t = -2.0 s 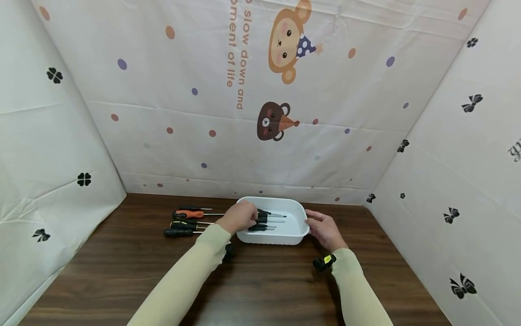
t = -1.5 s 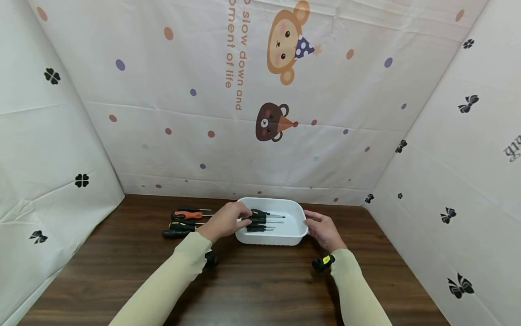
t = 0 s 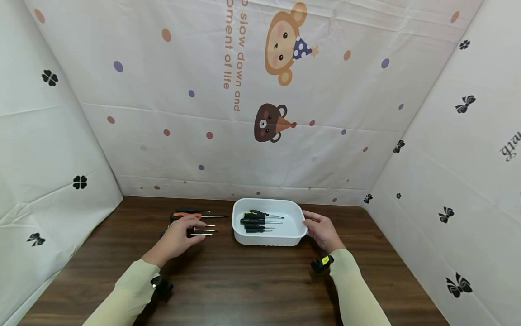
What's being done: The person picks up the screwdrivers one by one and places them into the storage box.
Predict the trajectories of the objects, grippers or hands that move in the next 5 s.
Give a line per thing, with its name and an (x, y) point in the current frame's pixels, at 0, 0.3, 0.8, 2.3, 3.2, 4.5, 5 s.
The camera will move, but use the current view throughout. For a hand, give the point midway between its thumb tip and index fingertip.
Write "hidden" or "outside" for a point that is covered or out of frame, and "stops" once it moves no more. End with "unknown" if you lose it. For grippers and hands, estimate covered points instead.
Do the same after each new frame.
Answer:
large black-handled screwdriver: (194, 235) (194, 235) (194, 235) (186, 236) (194, 237) (228, 221) (236, 221)
left hand: (204, 234) (194, 232) (182, 232) (173, 240) (179, 240) (207, 220) (221, 220)

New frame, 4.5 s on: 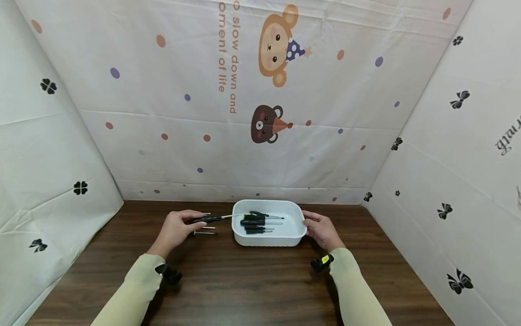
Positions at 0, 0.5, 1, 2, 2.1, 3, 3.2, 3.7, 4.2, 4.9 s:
large black-handled screwdriver: (212, 219) (227, 219) (239, 219) (259, 226) (260, 228) (259, 233) (259, 234) (260, 235) hidden hidden
left hand: (206, 222) (220, 221) (232, 221) (255, 227) (256, 228) (254, 235) (251, 235) (251, 235) (253, 235) (247, 223)

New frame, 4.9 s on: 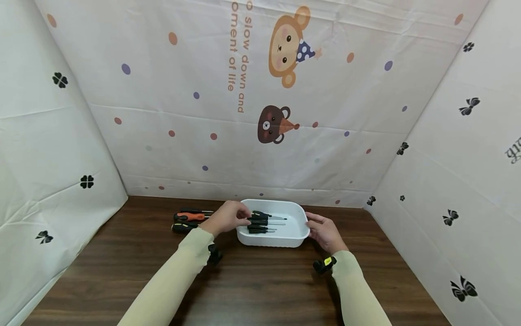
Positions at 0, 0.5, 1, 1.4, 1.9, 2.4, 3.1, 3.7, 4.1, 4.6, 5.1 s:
black and yellow screwdriver: (185, 228) (185, 228) (185, 228) (185, 228) (185, 228) (185, 228) (194, 229) (195, 229) (195, 230) (196, 230) (199, 226)
left hand: (251, 223) (245, 217) (229, 219) (216, 221) (204, 225) (194, 230) (189, 230) (187, 233) (186, 235) (185, 236) (187, 232)

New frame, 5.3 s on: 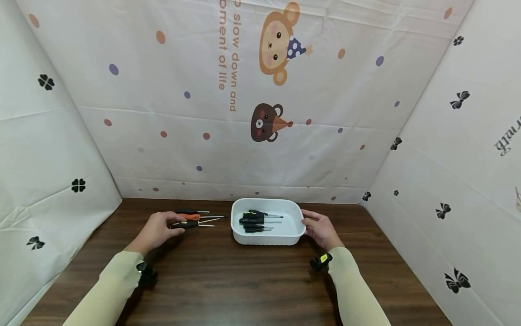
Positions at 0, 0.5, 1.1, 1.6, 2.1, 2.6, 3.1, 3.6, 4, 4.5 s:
black and yellow screwdriver: (192, 224) (206, 215) (224, 218) (242, 217) (254, 218) (259, 224) (260, 227) stops
left hand: (184, 229) (197, 220) (218, 219) (233, 218) (248, 220) (256, 225) (258, 229) (256, 232) stops

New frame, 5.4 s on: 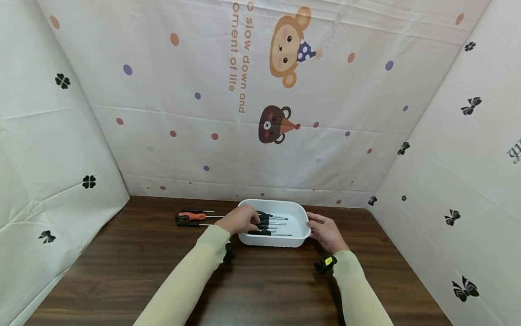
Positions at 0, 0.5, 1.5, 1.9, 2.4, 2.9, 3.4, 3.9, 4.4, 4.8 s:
left hand: (259, 231) (257, 223) (219, 223) (204, 223) (195, 224) (192, 225) (191, 228) stops

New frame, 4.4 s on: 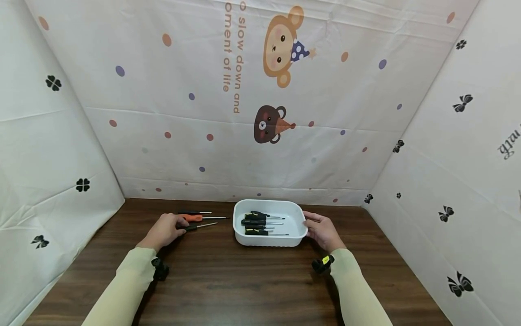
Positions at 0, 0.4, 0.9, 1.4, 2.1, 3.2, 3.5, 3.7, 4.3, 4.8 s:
slim black screwdriver: (192, 227) (193, 226) (197, 217) (206, 212) (219, 209) (241, 212) (246, 212) (250, 214) (259, 218) (263, 221)
left hand: (186, 233) (187, 231) (189, 222) (197, 217) (210, 212) (233, 214) (239, 214) (242, 215) (253, 220) (258, 222)

